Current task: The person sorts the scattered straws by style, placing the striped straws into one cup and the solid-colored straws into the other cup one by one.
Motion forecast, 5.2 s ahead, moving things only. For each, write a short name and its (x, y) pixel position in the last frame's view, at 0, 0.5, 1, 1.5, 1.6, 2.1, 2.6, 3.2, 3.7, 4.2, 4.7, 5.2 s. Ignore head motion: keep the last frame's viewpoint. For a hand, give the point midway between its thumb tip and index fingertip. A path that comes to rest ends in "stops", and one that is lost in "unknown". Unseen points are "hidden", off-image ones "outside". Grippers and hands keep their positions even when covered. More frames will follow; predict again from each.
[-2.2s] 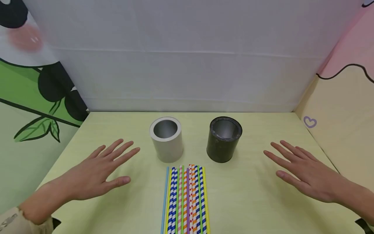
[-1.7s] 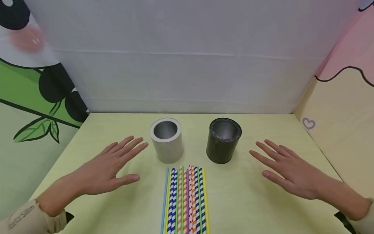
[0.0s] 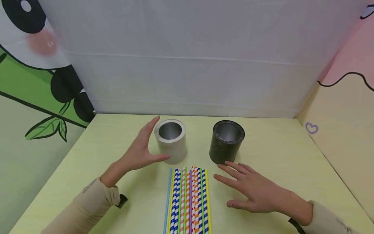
yellow straw: (208, 203) (208, 203) (208, 203) (208, 202) (208, 202) (210, 202) (211, 202) (213, 195) (210, 186) (209, 180) (208, 173) (206, 161)
left hand: (160, 137) (163, 134) (162, 129) stops
right hand: (215, 189) (208, 203) (208, 217) (204, 225) (204, 227) (203, 228) (204, 228) (205, 216) (205, 207) (203, 203) (201, 192) (198, 180)

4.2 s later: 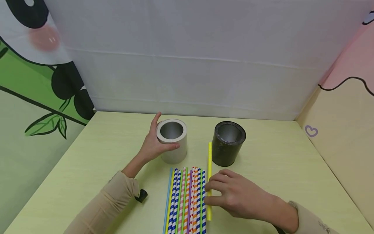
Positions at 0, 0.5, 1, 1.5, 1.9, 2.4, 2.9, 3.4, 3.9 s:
yellow straw: (210, 181) (209, 173) (207, 161) (207, 149) (206, 140) (204, 130) (201, 120) (198, 114) (192, 113)
right hand: (204, 203) (202, 193) (200, 180) (201, 166) (201, 155) (201, 139) (200, 124) (198, 114) (193, 111)

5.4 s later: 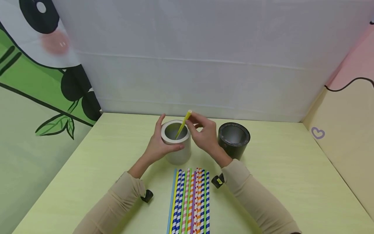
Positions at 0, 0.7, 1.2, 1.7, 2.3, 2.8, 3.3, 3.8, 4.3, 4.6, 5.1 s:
yellow straw: (183, 125) (181, 127) (179, 129) (179, 130) (180, 131) (181, 135) (181, 137) stops
right hand: (181, 119) (177, 122) (175, 125) (175, 128) (177, 131) (176, 134) (176, 135) (183, 139) (200, 144) (209, 148) (215, 155)

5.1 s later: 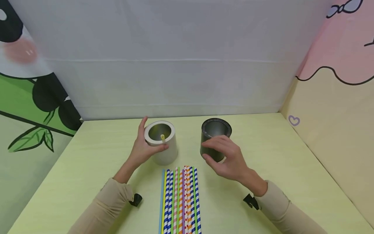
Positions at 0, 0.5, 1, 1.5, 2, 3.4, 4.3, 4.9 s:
blue and white striped straw: (198, 203) (198, 203) (198, 203) (198, 203) (197, 202) (197, 202) (196, 187) (196, 179)
right hand: (197, 151) (192, 173) (189, 213) (191, 230) (190, 233) outside (189, 215) (189, 208)

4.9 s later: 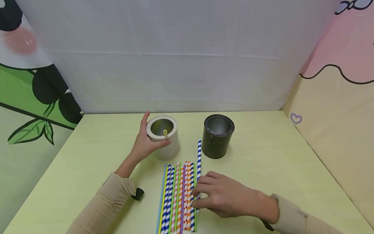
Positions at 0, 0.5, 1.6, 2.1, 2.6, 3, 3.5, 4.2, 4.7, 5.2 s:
blue and white striped straw: (199, 175) (199, 165) (207, 149) (209, 140) (209, 127) (201, 118) (185, 117) (173, 121) (172, 123) (169, 126)
right hand: (192, 205) (193, 198) (206, 173) (215, 155) (216, 131) (209, 118) (189, 113) (173, 116) (170, 120) (165, 126)

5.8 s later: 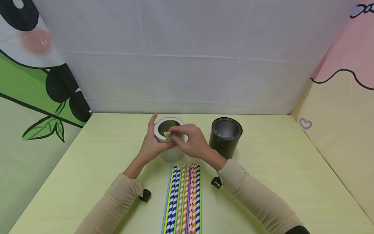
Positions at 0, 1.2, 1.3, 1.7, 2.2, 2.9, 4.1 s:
right hand: (165, 134) (162, 135) (163, 136) (171, 136) (188, 140) (191, 158) (194, 217)

